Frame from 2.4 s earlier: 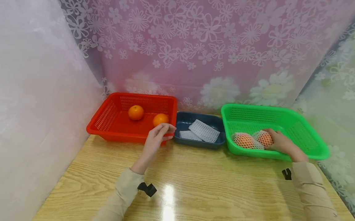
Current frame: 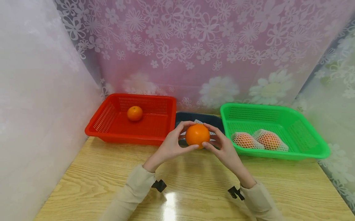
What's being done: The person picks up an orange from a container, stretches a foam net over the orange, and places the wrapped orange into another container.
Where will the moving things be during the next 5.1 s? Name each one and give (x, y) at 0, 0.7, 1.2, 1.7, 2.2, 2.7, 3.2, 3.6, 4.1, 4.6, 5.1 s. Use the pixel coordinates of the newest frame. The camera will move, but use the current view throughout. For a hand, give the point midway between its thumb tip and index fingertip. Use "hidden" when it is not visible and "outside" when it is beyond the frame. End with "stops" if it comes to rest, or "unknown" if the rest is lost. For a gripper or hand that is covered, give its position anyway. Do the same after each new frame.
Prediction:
orange: (197, 136) (193, 160) (192, 162) (192, 162) (193, 164) stops
white foam net: (199, 122) (199, 122) (199, 122) (199, 122) (196, 128) (198, 124) (201, 117) (196, 129) (192, 133) (194, 144) (196, 143)
left hand: (200, 134) (198, 158) (199, 161) (199, 160) (199, 161) (199, 163) (193, 141) (189, 133) (188, 131) (196, 140) (194, 138)
right hand: (207, 134) (200, 159) (200, 161) (205, 140) (201, 133) (206, 124) (209, 120) (206, 133) (205, 133) (198, 142) (207, 138)

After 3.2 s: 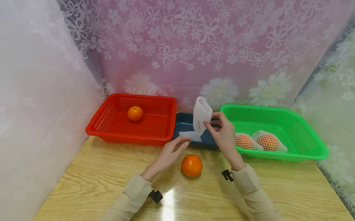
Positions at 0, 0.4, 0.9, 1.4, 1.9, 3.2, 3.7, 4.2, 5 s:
orange: (191, 166) (191, 166) (191, 166) (191, 166) (191, 166) (192, 166) (189, 163) (191, 155) (190, 151)
white foam net: (202, 116) (197, 128) (194, 131) (195, 143) (197, 142) (191, 164) (188, 161) (190, 152) (193, 149)
left hand: (193, 142) (189, 133) (188, 131) (196, 140) (194, 139) (186, 155) (184, 154) (186, 142) (191, 143)
right hand: (210, 120) (206, 133) (205, 133) (198, 142) (207, 138) (204, 159) (201, 157) (203, 151) (204, 146)

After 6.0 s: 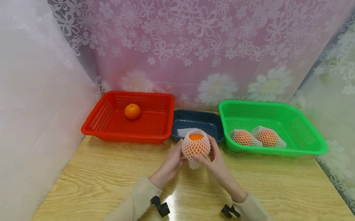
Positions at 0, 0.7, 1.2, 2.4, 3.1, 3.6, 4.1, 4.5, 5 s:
orange: (196, 145) (195, 150) (236, 130) (288, 135) (290, 133) (292, 136) stops
orange: (132, 111) (132, 111) (132, 111) (132, 111) (132, 111) (132, 111) (133, 109) (134, 109) (140, 100)
white foam net: (196, 148) (195, 151) (236, 130) (287, 135) (286, 133) (294, 138) stops
left hand: (191, 139) (194, 137) (191, 135) (174, 129) (141, 106) (138, 100) (140, 102) (141, 106) (145, 101)
right hand: (201, 144) (198, 148) (240, 127) (293, 134) (288, 123) (245, 130) (217, 142) (206, 148) (201, 149)

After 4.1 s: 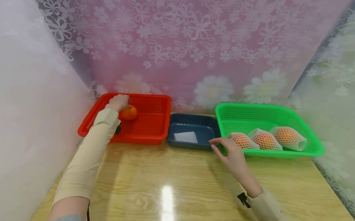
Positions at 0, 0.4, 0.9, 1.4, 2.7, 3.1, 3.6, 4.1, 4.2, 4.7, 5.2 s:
orange: (129, 113) (131, 113) (136, 104) (157, 105) (193, 139) (193, 155) (190, 162) stops
left hand: (135, 106) (137, 110) (141, 104) (164, 105) (197, 136) (197, 152) (196, 160) (195, 160) (196, 160) (196, 161) (195, 154)
right hand: (215, 144) (204, 150) (199, 151) (187, 136) (199, 138) (199, 154) (196, 161) (195, 150) (195, 141) (190, 132) (194, 126)

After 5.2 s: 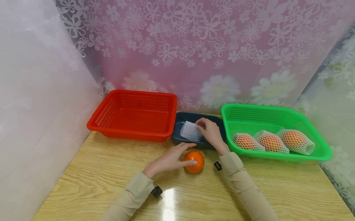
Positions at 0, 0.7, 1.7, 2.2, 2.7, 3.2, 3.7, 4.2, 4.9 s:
white foam net: (191, 131) (193, 136) (194, 148) (195, 152) (194, 151) (194, 161) stops
left hand: (199, 153) (192, 139) (194, 138) (197, 143) (193, 140) (192, 148) (190, 150) (189, 151) (191, 145)
right hand: (200, 125) (199, 127) (195, 137) (198, 141) (203, 140) (205, 150) (205, 153) (205, 151) (203, 148)

